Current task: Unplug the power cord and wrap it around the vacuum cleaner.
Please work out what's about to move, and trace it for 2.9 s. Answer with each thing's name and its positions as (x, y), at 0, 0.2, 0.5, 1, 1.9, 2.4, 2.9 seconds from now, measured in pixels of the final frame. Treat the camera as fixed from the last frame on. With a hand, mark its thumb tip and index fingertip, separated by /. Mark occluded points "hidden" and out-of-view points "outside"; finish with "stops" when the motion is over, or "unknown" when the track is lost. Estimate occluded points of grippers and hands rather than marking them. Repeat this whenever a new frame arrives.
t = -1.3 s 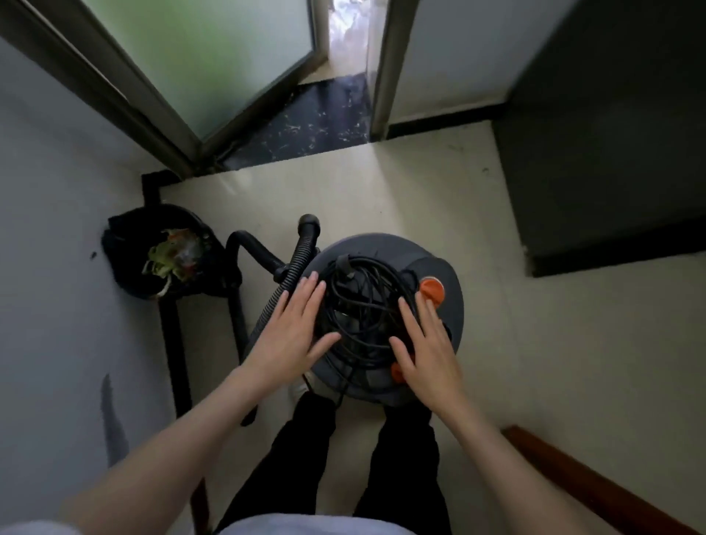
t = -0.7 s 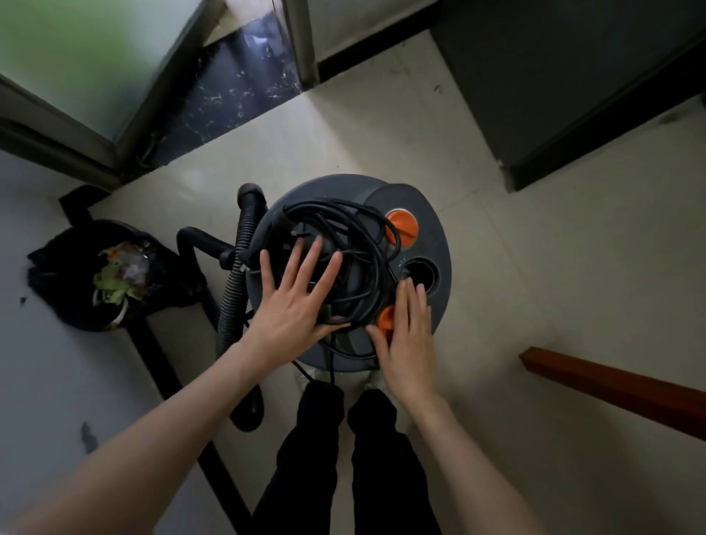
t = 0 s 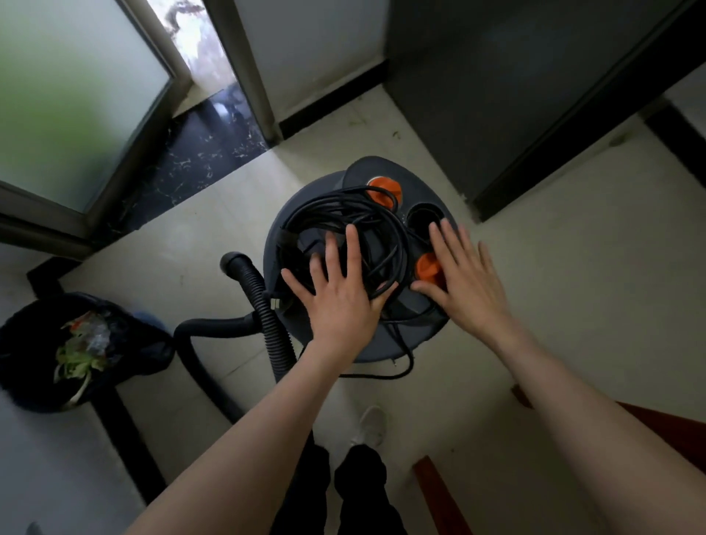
grey canister vacuum cleaner with hose and coiled cord: (362, 260) (391, 239) (422, 225) (432, 184) (386, 25) outside outside
left hand: (395, 277)/(344, 224) (436, 257)/(381, 196) (411, 238)/(401, 182) (422, 158)/(406, 126) (367, 8)/outside outside outside
right hand: (411, 280)/(438, 218) (451, 230)/(515, 201) (447, 239)/(492, 226) (460, 187)/(491, 189) (409, 17)/outside outside outside

